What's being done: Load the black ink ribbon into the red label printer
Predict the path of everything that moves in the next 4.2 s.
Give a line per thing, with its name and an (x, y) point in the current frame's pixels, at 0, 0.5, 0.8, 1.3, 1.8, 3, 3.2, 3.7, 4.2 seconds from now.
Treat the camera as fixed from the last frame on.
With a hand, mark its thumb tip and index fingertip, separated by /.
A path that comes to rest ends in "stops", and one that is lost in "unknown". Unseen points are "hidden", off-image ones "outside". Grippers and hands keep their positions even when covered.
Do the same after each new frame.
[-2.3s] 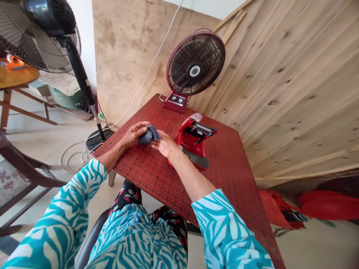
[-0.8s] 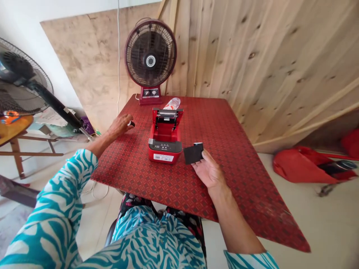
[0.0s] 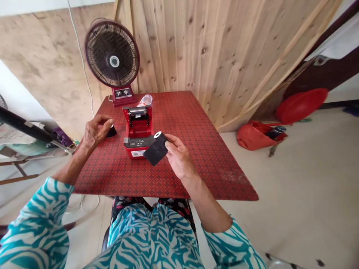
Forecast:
black ink ribbon roll: (159, 145) (137, 136) (135, 136) (132, 134) (139, 124) (137, 138) (137, 140) (140, 141) (141, 143)
left hand: (113, 122)/(113, 122) (149, 148)/(143, 140) (143, 148)/(137, 137) (136, 143)/(134, 135) (139, 132)/(138, 127) (129, 129)/(133, 126) (122, 127)/(123, 123) (122, 117)/(126, 111) (130, 133)/(127, 121)
right hand: (167, 141)/(167, 137) (146, 137)/(141, 136) (140, 140)/(139, 142) (144, 135)/(143, 132) (172, 133)/(171, 132) (145, 137)/(144, 139) (146, 146)/(145, 148) (149, 153)/(144, 156) (150, 156)/(146, 157)

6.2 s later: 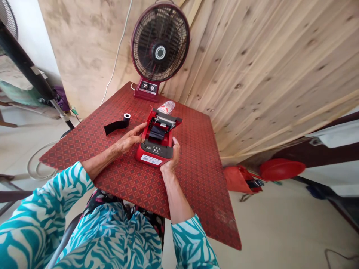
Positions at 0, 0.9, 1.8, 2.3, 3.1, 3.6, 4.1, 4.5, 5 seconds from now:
black ink ribbon roll: (157, 134) (157, 134) (162, 133) (108, 98) (127, 104) (131, 106) stops
black ink ribbon roll: (127, 120) (127, 120) (127, 120) (127, 120) (127, 120) (125, 118) (142, 132) (133, 126) (156, 136)
left hand: (143, 141)/(150, 123) (160, 146)/(156, 149) (151, 135)/(155, 132) (107, 97)/(105, 88) (122, 104)/(123, 99) (124, 117)/(127, 113) (132, 127)/(136, 117) (125, 115)/(132, 110) (158, 128)/(160, 121)

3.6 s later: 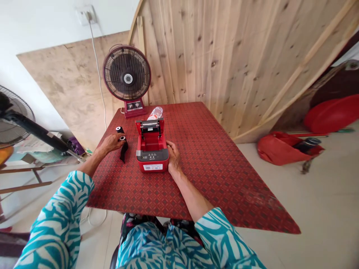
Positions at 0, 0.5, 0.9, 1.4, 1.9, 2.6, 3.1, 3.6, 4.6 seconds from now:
black ink ribbon roll: (123, 142) (128, 150) (115, 148) (138, 148) (155, 147) (151, 145) (150, 140) (135, 141) (152, 147)
left hand: (123, 142)/(125, 137) (124, 148)/(128, 138) (113, 142)/(120, 135) (144, 140)/(147, 133) (158, 148)/(159, 143) (154, 149)/(158, 146) (150, 140)/(149, 134) (130, 140)/(131, 135) (157, 145)/(157, 144)

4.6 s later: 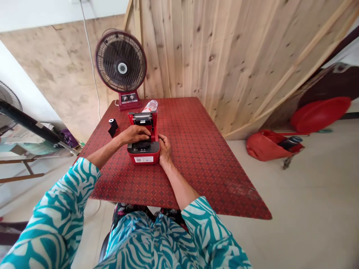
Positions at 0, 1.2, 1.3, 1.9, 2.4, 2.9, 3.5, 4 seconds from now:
black ink ribbon roll: (143, 139) (140, 144) (139, 144) (137, 147) (139, 146) (140, 146) (141, 150) hidden
left hand: (149, 138)/(150, 137) (130, 151)/(139, 142) (128, 151)/(138, 141) (126, 144)/(131, 137) (121, 140)/(124, 133) unknown
right hand: (159, 138)/(157, 135) (148, 146)/(146, 148) (148, 146)/(147, 148) (148, 158)/(146, 160) (149, 160)/(145, 162) (149, 159)/(145, 162) (148, 160)/(146, 159) (157, 134)/(158, 130)

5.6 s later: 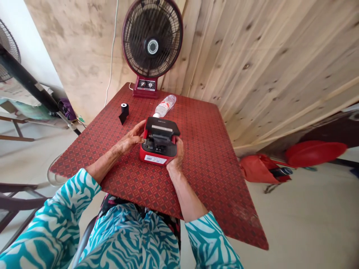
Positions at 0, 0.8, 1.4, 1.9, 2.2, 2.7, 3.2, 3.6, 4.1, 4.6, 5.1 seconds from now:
black ink ribbon roll: (159, 140) (159, 140) (166, 130) (174, 136) (186, 116) (112, 117) (118, 113) (125, 116) (134, 120) stops
left hand: (143, 141)/(150, 121) (149, 135)/(151, 131) (153, 136)/(158, 133) (152, 133)/(157, 130) (141, 117)/(141, 106) (112, 120)/(107, 114) (119, 118)/(117, 113) (116, 113)/(115, 105) (119, 108)/(123, 104) (120, 110)/(124, 104) (122, 112)/(121, 108)

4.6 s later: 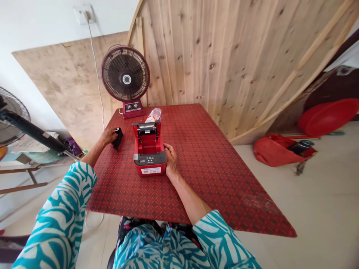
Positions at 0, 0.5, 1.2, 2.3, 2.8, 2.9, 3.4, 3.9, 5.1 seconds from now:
black ink ribbon roll: (118, 133) (119, 134) (114, 138) (142, 156) (141, 149) (141, 151) (152, 160) (150, 148) (153, 154)
left hand: (116, 135)/(118, 130) (118, 136)/(117, 134) (114, 133)/(110, 133) (143, 159)/(146, 142) (141, 153)/(145, 138) (140, 152)/(146, 140) (149, 163)/(154, 151) (150, 150)/(154, 146) (148, 154)/(150, 154)
right hand: (165, 148)/(161, 145) (165, 148)/(162, 145) (165, 148)/(162, 145) (165, 148)/(161, 145) (165, 147)/(161, 145) (165, 148)/(161, 144) (165, 147)/(161, 144) (165, 148)/(161, 144) (152, 155)/(150, 151)

